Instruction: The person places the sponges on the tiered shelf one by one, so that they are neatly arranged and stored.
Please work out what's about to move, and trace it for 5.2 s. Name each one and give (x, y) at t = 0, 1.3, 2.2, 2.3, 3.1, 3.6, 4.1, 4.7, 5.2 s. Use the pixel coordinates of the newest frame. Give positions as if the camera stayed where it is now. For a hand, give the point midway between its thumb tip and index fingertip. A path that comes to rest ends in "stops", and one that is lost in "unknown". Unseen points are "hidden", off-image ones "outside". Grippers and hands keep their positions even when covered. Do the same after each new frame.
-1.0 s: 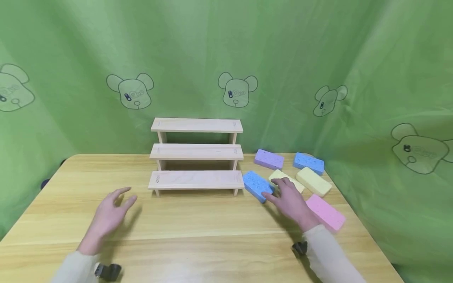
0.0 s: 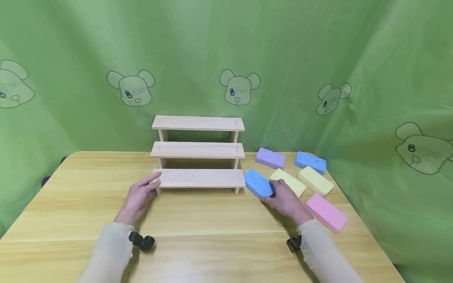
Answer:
blue sponge: (259, 184) (270, 162) (247, 152) (245, 151) (225, 144) (212, 135) (206, 129) (198, 123) (193, 119)
right hand: (276, 187) (292, 166) (270, 153) (268, 153) (248, 143) (235, 135) (229, 129) (222, 123) (216, 119)

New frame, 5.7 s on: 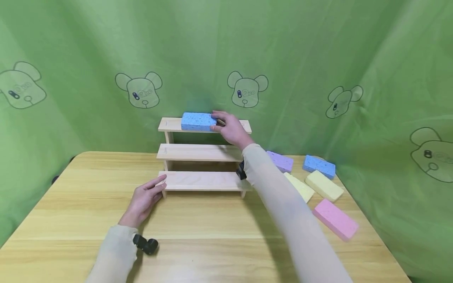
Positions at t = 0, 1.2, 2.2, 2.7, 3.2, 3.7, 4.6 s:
yellow sponge: (300, 187) (300, 187) (300, 187) (300, 187) (295, 188) (295, 188) (293, 180)
right hand: (222, 121) (261, 142) (303, 172) (310, 185) (311, 190) (312, 190) (310, 180)

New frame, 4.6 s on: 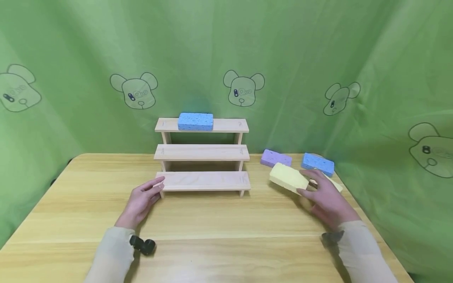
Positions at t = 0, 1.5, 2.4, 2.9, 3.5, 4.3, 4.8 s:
yellow sponge: (289, 178) (259, 144) (241, 125) (237, 121) (232, 121) stops
right hand: (309, 178) (282, 144) (263, 126) (259, 120) (255, 119) (267, 128) (277, 139)

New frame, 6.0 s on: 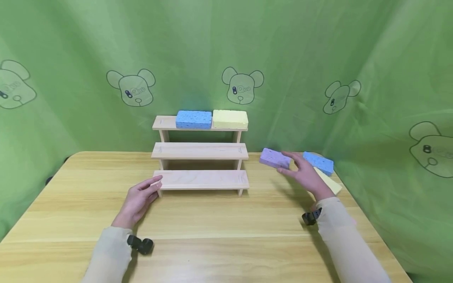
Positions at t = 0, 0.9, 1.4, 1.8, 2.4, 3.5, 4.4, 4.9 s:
right hand: (290, 160) (293, 158) (293, 158) (294, 159) (293, 161) (298, 162) (301, 163) (297, 160)

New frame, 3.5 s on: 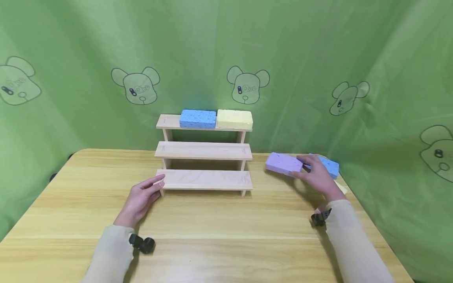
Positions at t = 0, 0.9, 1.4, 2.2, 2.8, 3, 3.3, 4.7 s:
purple sponge: (284, 164) (284, 163) (279, 160) (255, 155) (233, 154) (226, 153) (219, 153) (195, 147)
right hand: (303, 164) (306, 165) (302, 162) (279, 156) (256, 155) (250, 153) (243, 152) (219, 145)

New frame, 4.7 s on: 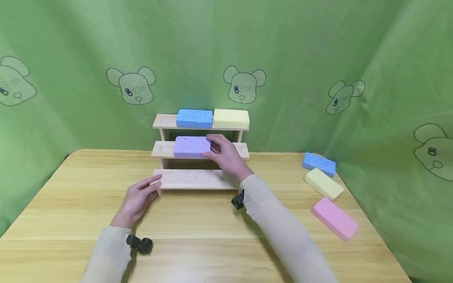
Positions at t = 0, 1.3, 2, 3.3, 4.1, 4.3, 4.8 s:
pink sponge: (335, 219) (335, 219) (335, 219) hidden (335, 217) (333, 216) (319, 206)
right hand: (216, 145) (238, 151) (262, 164) (322, 192) (350, 220) (348, 220) (335, 207)

